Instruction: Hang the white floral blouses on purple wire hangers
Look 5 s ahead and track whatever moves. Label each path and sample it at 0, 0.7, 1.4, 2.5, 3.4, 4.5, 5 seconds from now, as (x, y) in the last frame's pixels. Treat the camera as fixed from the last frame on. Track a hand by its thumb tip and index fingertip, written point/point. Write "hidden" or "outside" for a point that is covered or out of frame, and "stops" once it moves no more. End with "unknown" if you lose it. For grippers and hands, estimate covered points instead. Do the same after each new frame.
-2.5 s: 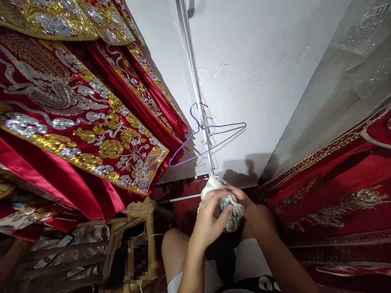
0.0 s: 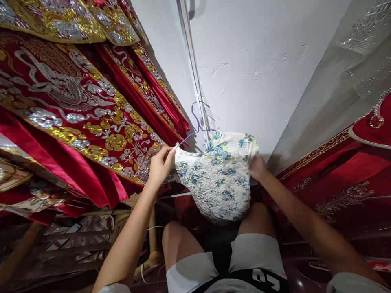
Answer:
white floral blouse: (218, 174) (187, 208) (211, 173) (201, 178) (209, 169) (208, 166) (213, 174)
purple wire hanger: (208, 142) (161, 174) (219, 141) (200, 142) stops
left hand: (174, 149)/(176, 151) (156, 137)/(172, 148) (181, 171)/(202, 171) (198, 206)/(196, 197) (211, 203)/(207, 197) (182, 144)/(184, 145) (174, 184)/(173, 187)

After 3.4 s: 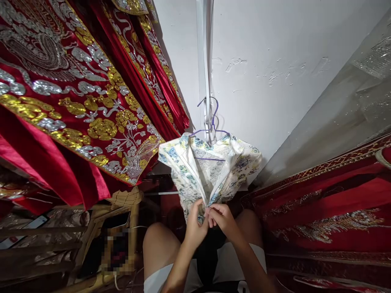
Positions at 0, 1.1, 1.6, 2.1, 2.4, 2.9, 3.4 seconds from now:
white floral blouse: (206, 173) (210, 171) (211, 178) (208, 206) (210, 205) (200, 195) (208, 209)
left hand: (205, 210)/(201, 203) (185, 143)/(186, 144) (165, 184)/(164, 188) (221, 219)/(224, 222) (195, 209)/(190, 188) (168, 202)/(161, 211) (189, 217)/(191, 218)
right hand: (206, 209)/(206, 219) (213, 164)/(215, 176) (216, 197)/(217, 209) (223, 180)/(208, 194) (218, 181)/(209, 186) (221, 155)/(214, 144) (237, 166)/(228, 160)

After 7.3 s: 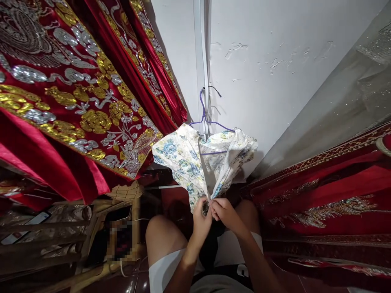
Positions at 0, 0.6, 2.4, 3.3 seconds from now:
white floral blouse: (203, 164) (220, 162) (212, 201) (203, 182)
left hand: (208, 205)/(208, 203) (222, 192)/(220, 192) (212, 186)/(217, 169) (165, 180)/(168, 179)
right hand: (209, 203)/(214, 214) (211, 143)/(208, 153) (215, 164)/(198, 180) (232, 160)/(227, 155)

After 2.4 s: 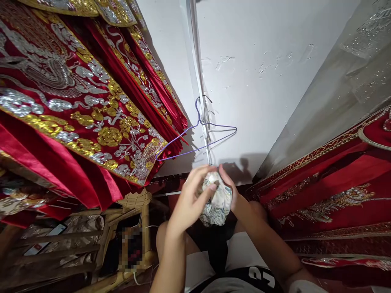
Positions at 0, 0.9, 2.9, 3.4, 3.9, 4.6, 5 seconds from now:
white floral blouse: (215, 199) (207, 183) (204, 173) (174, 217) (195, 168) (202, 171) (203, 174)
purple wire hanger: (199, 137) (199, 137) (166, 160) (184, 187) (198, 136) (210, 137) (210, 137)
left hand: (214, 185)/(217, 169) (171, 184)/(174, 183) (164, 144)/(169, 153) (198, 145)/(209, 152) unknown
right hand: (216, 165)/(201, 182) (234, 160)/(228, 156) (232, 171)/(218, 160) (219, 186)/(211, 160) (228, 160)/(221, 130) (209, 195)/(214, 205) (217, 193)/(220, 203)

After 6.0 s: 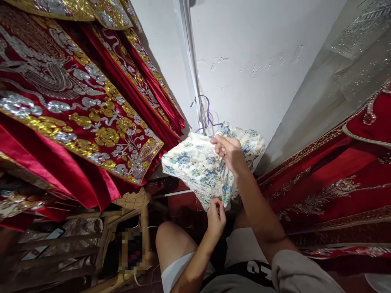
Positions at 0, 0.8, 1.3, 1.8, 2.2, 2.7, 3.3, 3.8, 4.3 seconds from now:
white floral blouse: (211, 164) (210, 158) (208, 175) (216, 191) (222, 199) (203, 189) (210, 172) (217, 169) (208, 172)
purple wire hanger: (208, 130) (208, 130) (208, 130) (208, 130) (208, 130) (208, 130) (215, 137) (208, 131) (201, 135)
left hand: (222, 204)/(221, 205) (165, 135)/(168, 140) (169, 182)/(172, 187) (229, 196)/(234, 196) (210, 193)/(206, 202) (178, 197)/(176, 198) (182, 147)/(185, 144) unknown
right hand: (215, 137)/(213, 147) (212, 158)/(212, 166) (214, 185)/(217, 196) (226, 170)/(221, 184) (212, 184)/(216, 186) (225, 150)/(218, 147) (241, 155)/(228, 145) (240, 141)/(239, 145) (248, 146)/(239, 146)

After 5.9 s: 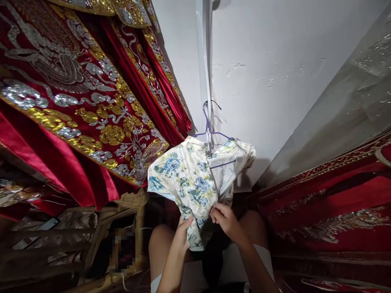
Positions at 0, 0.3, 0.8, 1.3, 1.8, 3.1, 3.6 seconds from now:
white floral blouse: (197, 181) (207, 171) (217, 172) (218, 178) (210, 170) (206, 195) (210, 190)
purple wire hanger: (210, 146) (210, 146) (210, 146) (210, 146) (210, 146) (210, 146) (227, 153)
left hand: (193, 208)/(196, 204) (200, 208)/(195, 203) (226, 213)/(222, 219) (211, 158)/(214, 155) unknown
right hand: (210, 209)/(213, 218) (214, 209)/(216, 219) (210, 148)/(209, 157) (215, 157)/(213, 167) (210, 186)/(210, 196) (221, 158)/(217, 154) (235, 173)/(237, 175)

